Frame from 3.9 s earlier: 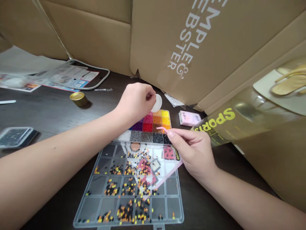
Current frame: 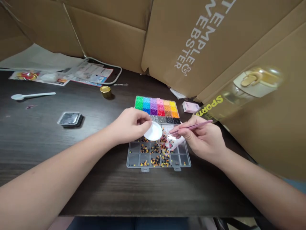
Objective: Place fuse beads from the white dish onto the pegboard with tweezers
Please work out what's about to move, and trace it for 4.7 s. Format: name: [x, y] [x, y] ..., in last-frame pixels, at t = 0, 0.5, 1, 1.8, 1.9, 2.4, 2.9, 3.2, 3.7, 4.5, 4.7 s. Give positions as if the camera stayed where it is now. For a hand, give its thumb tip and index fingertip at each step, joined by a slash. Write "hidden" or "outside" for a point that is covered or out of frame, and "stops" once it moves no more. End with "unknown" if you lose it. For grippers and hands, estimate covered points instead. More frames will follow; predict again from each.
small round white dish: [153, 131] [155, 138] [157, 140] [156, 139] [155, 139] [155, 140] [155, 140] [155, 140] [155, 140] [161, 145] [159, 142]
pink tweezers: [191, 127] [187, 140] [187, 143] [192, 141] [191, 140] [192, 140] [192, 140] [191, 141] [192, 140] [196, 134] [195, 139]
left hand: [152, 125]/[151, 129] [158, 129]/[156, 134] [155, 130]/[156, 135] [156, 129]/[156, 132] [157, 128]/[157, 132] [157, 129]/[155, 132] [157, 129]/[154, 131] [157, 128]/[153, 131] [156, 129]/[155, 133] [161, 134]/[160, 141] [159, 133]/[159, 137]
right hand: [172, 129]/[174, 132] [173, 144]/[174, 148] [169, 146]/[172, 149] [179, 145]/[182, 149] [179, 145]/[181, 149] [176, 145]/[179, 149] [177, 145]/[180, 149] [177, 144]/[179, 149] [178, 143]/[181, 149] [181, 134]/[182, 142] [178, 139]/[179, 146]

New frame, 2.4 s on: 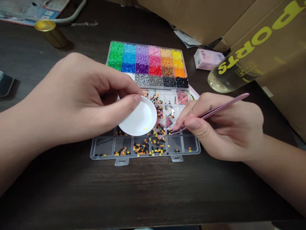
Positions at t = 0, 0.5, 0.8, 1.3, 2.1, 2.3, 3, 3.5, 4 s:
small round white dish: [138, 116] [139, 117] [139, 117] [138, 117] [148, 125] [145, 121] [143, 123] stops
pink tweezers: [208, 114] [208, 114] [207, 115] [208, 114] [235, 93] [224, 109] [205, 115] [204, 116] [214, 111]
left hand: [138, 96]/[140, 104] [138, 96]/[139, 103] [139, 95]/[137, 103] [137, 97]/[141, 105] [146, 106]/[148, 118] [143, 103]/[147, 112] [138, 103]/[142, 113] [136, 105]/[141, 116] [140, 106]/[143, 116]
right hand: [176, 124]/[180, 130] [178, 123]/[183, 131] [177, 123]/[180, 130] [179, 121]/[183, 131] [187, 97]/[188, 118] [179, 113]/[180, 126] [169, 124]/[177, 127] [169, 126]/[178, 128] [172, 119]/[180, 127]

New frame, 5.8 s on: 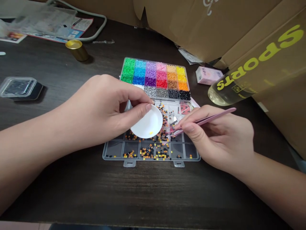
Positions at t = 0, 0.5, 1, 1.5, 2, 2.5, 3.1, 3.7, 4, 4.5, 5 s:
small round white dish: [147, 121] [144, 115] [145, 119] [147, 120] [147, 121] [147, 123] [146, 118] [149, 122] [148, 120] [148, 122] [149, 122]
pink tweezers: [202, 122] [197, 128] [195, 131] [191, 132] [192, 131] [196, 128] [197, 128] [216, 124] [205, 131] [195, 134] [206, 120]
left hand: [147, 107]/[148, 117] [142, 100]/[143, 112] [144, 104]/[146, 113] [145, 105]/[148, 114] [146, 104]/[148, 114] [146, 109]/[147, 118] [145, 103]/[145, 113] [147, 108]/[147, 118] [146, 106]/[146, 115] [147, 106]/[148, 113] [150, 109]/[148, 116]
right hand: [175, 127]/[180, 131] [168, 134]/[173, 138] [167, 137]/[172, 138] [165, 138]/[169, 140] [166, 136]/[169, 139] [168, 133]/[171, 139] [169, 134]/[172, 140] [177, 121]/[180, 132] [175, 134]/[176, 142] [169, 141]/[172, 143] [175, 123]/[178, 132]

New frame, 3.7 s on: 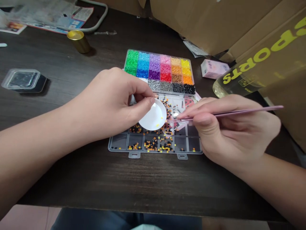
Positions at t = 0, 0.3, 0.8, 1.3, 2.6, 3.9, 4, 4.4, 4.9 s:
small round white dish: [153, 115] [152, 113] [152, 115] [152, 116] [151, 107] [154, 114] stops
pink tweezers: [222, 115] [210, 123] [200, 127] [212, 112] [191, 130] [194, 137] [193, 137] [192, 138] [194, 134]
left hand: [152, 101]/[151, 111] [150, 99]/[150, 109] [151, 99]/[151, 107] [154, 102]/[152, 110] [147, 96]/[145, 105] [150, 101]/[151, 109] stops
right hand: [182, 114]/[185, 124] [180, 126]/[180, 134] [173, 133]/[176, 136] [181, 115]/[183, 124] [164, 137]/[169, 139] [165, 147]/[171, 148] [165, 149]/[170, 149] [165, 149]/[170, 148] [167, 146]/[173, 146]

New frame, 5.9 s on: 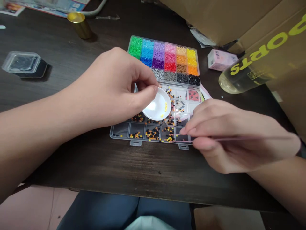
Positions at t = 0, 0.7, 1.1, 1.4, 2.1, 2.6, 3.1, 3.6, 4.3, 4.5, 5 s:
small round white dish: [157, 105] [158, 106] [158, 106] [159, 107] [157, 106] [158, 106] [160, 110] stops
pink tweezers: [225, 139] [193, 162] [192, 164] [193, 165] [207, 118] [201, 125] [220, 110] [203, 124] [195, 123] stops
left hand: [153, 87]/[153, 97] [157, 90]/[152, 100] [154, 90]/[154, 100] [153, 90]/[153, 100] [152, 89]/[153, 101] [154, 89]/[154, 101] [157, 95]/[156, 106] [159, 92]/[156, 102] [162, 93]/[159, 103] stops
right hand: [185, 136]/[190, 145] [165, 185]/[173, 174] [164, 188]/[172, 177] [164, 188]/[172, 177] [176, 127]/[180, 132] [170, 137]/[177, 140] [189, 114]/[188, 124] [175, 132]/[178, 135] [169, 131]/[174, 135] stops

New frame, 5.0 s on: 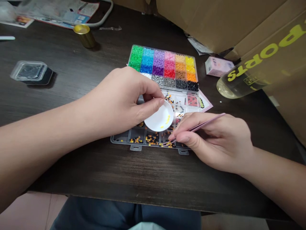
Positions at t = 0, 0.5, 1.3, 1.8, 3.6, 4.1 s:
pink tweezers: [194, 129] [195, 134] [207, 127] [195, 133] outside hidden
right hand: [169, 138]/[174, 142] [169, 142]/[173, 145] [175, 132]/[177, 137] [170, 140]/[174, 143] outside/[145, 229] [134, 220]/[133, 222]

